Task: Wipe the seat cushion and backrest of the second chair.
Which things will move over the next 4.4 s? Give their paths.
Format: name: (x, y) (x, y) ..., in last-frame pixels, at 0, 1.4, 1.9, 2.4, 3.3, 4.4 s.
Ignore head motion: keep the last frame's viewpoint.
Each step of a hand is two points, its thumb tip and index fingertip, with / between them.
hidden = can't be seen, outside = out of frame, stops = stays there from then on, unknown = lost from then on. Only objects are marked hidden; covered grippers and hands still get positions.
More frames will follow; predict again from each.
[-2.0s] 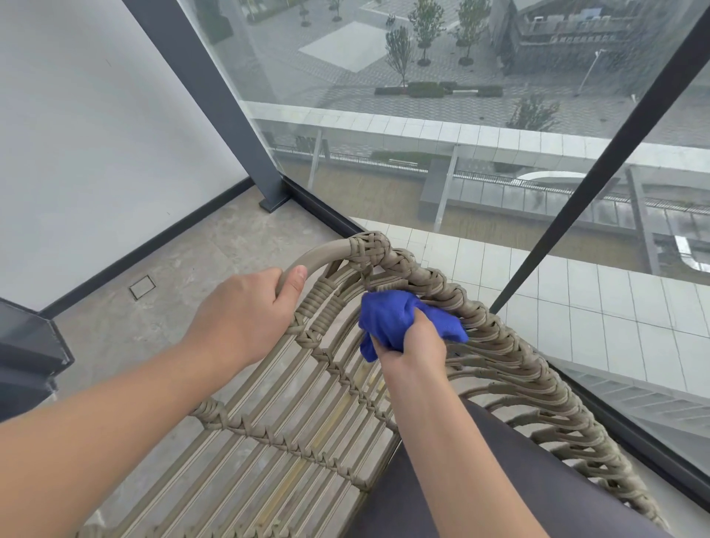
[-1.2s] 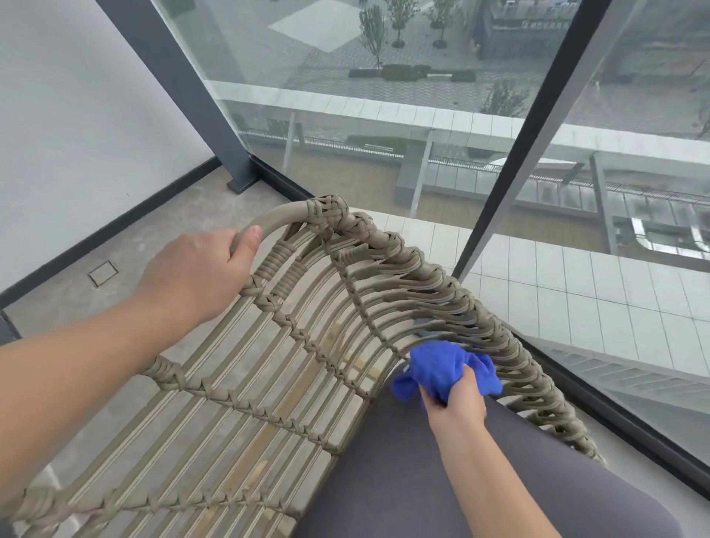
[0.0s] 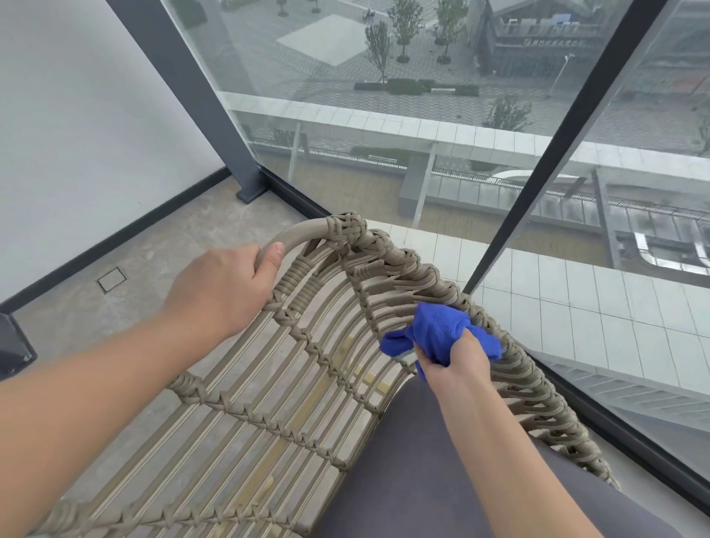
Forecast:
blue cloth: (439, 332) (508, 429) (571, 459) (532, 408) (439, 383) hidden
wicker chair with gray seat cushion: (372, 416) (364, 419) (347, 435) stops
left hand: (279, 239)/(257, 282) (280, 274)/(264, 226) (480, 387)/(500, 346) (478, 382)/(503, 328) (392, 376)/(403, 378) unknown
right hand: (439, 324)/(452, 331) (516, 423)/(508, 419) (589, 454)/(585, 459) (534, 410)/(529, 401) (448, 378)/(439, 361) unknown

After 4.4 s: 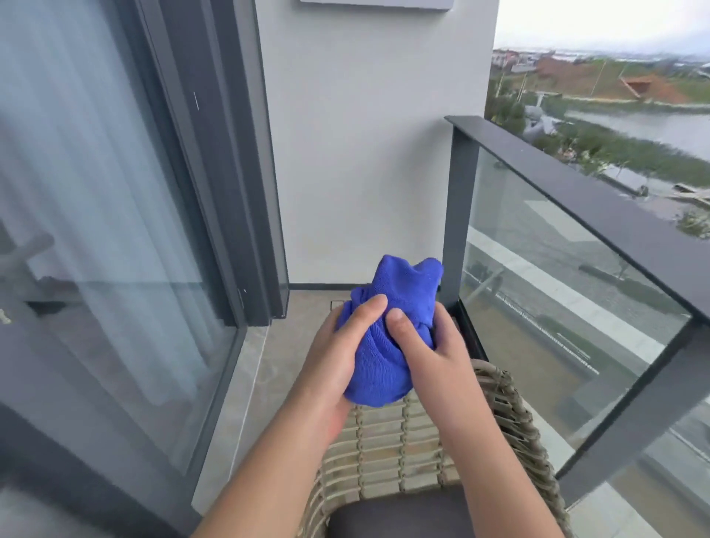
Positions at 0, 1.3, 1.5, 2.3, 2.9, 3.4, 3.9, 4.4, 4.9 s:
blue cloth: (388, 327) (282, 297) (248, 345) (268, 309) (354, 346) (447, 318) (466, 288) (441, 281) (453, 244)
left hand: (389, 298)/(394, 304) (258, 257)/(212, 232) (213, 312)/(191, 295) (258, 277)/(265, 285) (335, 299)/(336, 303) (437, 281)/(436, 280) (464, 259)/(468, 259) (442, 247)/(445, 243) (453, 214)/(457, 213)
right hand: (389, 313)/(390, 315) (282, 311)/(337, 237) (243, 340)/(291, 293) (265, 294)/(271, 289) (363, 349)/(364, 320) (459, 313)/(459, 307) (465, 280)/(491, 283) (451, 285)/(472, 282) (457, 243)/(477, 249)

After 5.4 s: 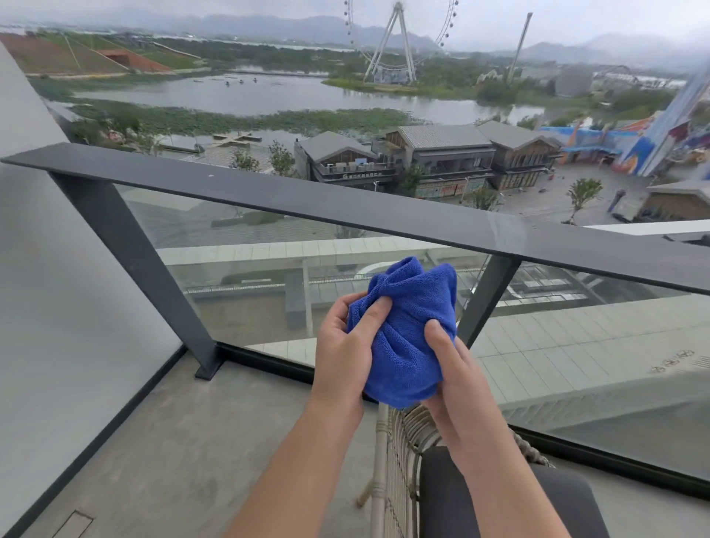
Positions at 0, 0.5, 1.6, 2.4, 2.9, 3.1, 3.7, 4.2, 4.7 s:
blue cloth: (406, 331) (391, 350) (361, 388) (237, 467) (305, 352) (313, 356) (338, 522) outside outside
wicker chair with gray seat cushion: (438, 483) (438, 483) (438, 483) (438, 483) (438, 483) (438, 483) (438, 483) (412, 525) outside
left hand: (385, 299)/(380, 296) (370, 312)/(368, 309) (375, 340)/(384, 355) (258, 409)/(254, 430) (314, 316)/(316, 325) (331, 324)/(329, 333) (371, 459)/(386, 461) (389, 526)/(387, 492) outside
right hand: (427, 325)/(408, 315) (399, 339)/(388, 326) (342, 375)/(388, 374) (254, 460)/(286, 430) (315, 346)/(339, 346) (324, 352)/(345, 354) (349, 519)/(357, 536) outside outside

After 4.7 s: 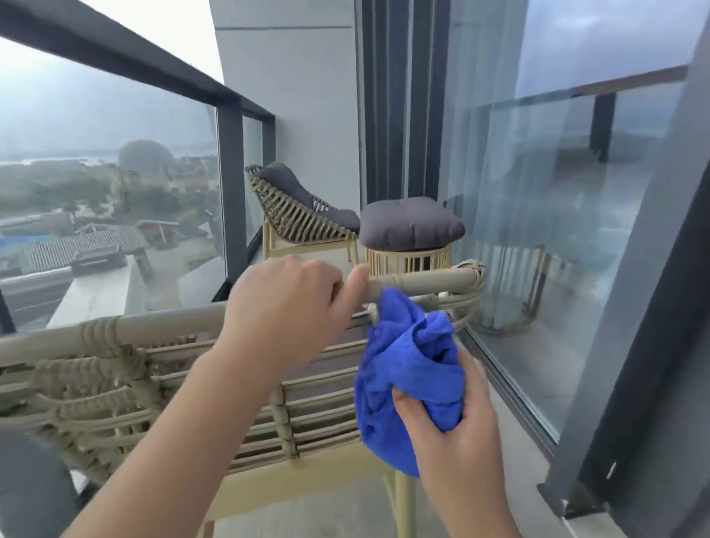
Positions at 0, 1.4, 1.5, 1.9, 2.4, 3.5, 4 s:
blue cloth: (408, 375) (407, 408) (411, 410) (470, 310) (437, 334) (418, 397) (338, 326)
wicker chair with gray seat cushion: (305, 388) (270, 418) (271, 420) (271, 421) (271, 421) (254, 430) (217, 442)
left hand: (369, 263)/(321, 302) (390, 287)/(315, 310) (390, 287)/(316, 310) (389, 286)/(316, 309) (389, 286)/(314, 310) (385, 277)/(321, 308) (245, 263)/(215, 317)
right hand: (394, 388)/(419, 339) (397, 413)/(418, 390) (403, 409)/(424, 391) (453, 323)/(485, 301) (415, 348)/(453, 314) (403, 409)/(436, 378) (315, 351)/(354, 296)

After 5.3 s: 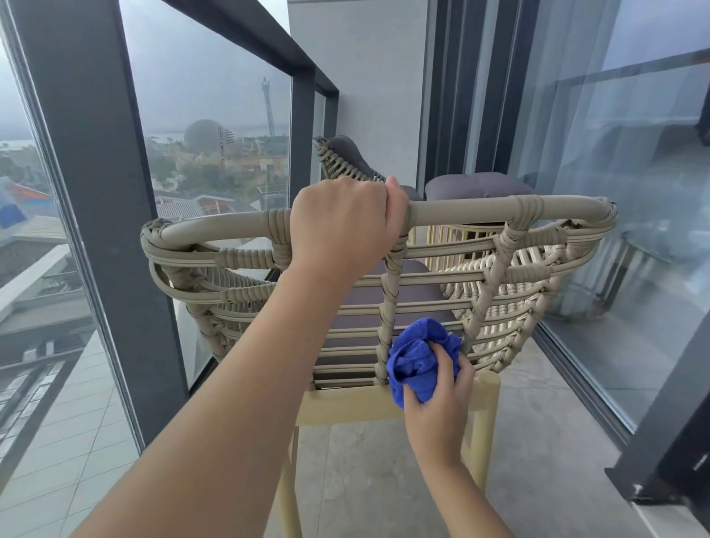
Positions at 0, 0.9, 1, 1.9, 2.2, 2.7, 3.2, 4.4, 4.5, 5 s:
blue cloth: (422, 358) (494, 234) (490, 212) (428, 351) (426, 363) (432, 365) (497, 338) (448, 306) (443, 318) (436, 345)
wicker chair with gray seat cushion: (372, 311) (378, 320) (378, 316) (380, 311) (382, 310) (395, 305) (451, 300) (418, 293) (416, 287) (425, 286)
left hand: (379, 175)/(358, 226) (381, 186)/(363, 230) (379, 185)/(362, 227) (380, 174)/(360, 227) (389, 177)/(362, 228) (344, 228)/(285, 237) (469, 214)/(404, 220) (410, 173)/(390, 205) stops
right hand: (406, 378)/(430, 345) (465, 265)/(517, 206) (459, 240)/(512, 182) (413, 375)/(442, 335) (411, 383)/(436, 346) (419, 388)/(439, 346) (486, 345)/(510, 313) (431, 321)/(458, 283) (426, 335)/(453, 299) (421, 356)/(447, 322)

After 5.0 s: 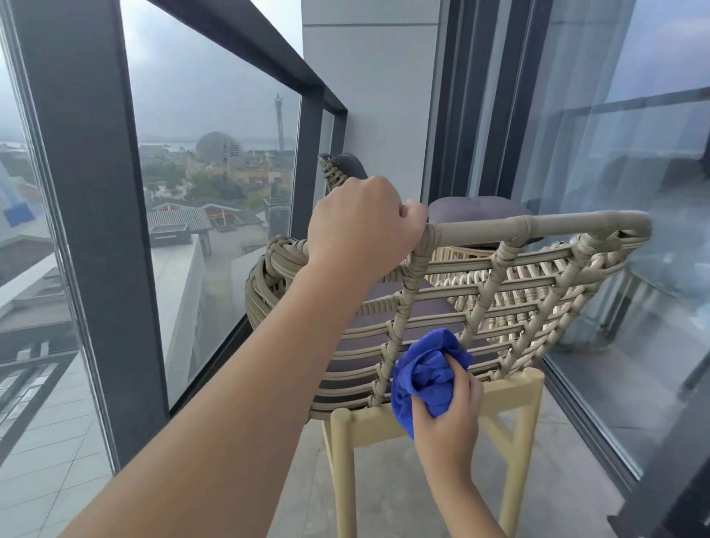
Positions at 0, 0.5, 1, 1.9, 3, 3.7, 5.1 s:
blue cloth: (428, 376) (514, 238) (454, 309) (427, 374) (451, 319) (432, 384) (370, 337)
wicker chair with gray seat cushion: (416, 316) (414, 333) (400, 329) (412, 318) (396, 327) (424, 323) (425, 326)
left hand: (403, 198)/(381, 232) (402, 198)/(379, 234) (401, 194)/(380, 227) (399, 196)/(379, 229) (403, 191)/(381, 229) (407, 200)/(379, 236) (281, 235)/(299, 255)
right hand: (412, 387)/(441, 352) (486, 247)/(545, 208) (435, 325)/(467, 284) (412, 387)/(438, 352) (434, 332)/(466, 297) (413, 396)/(442, 360) (351, 354)/(386, 316)

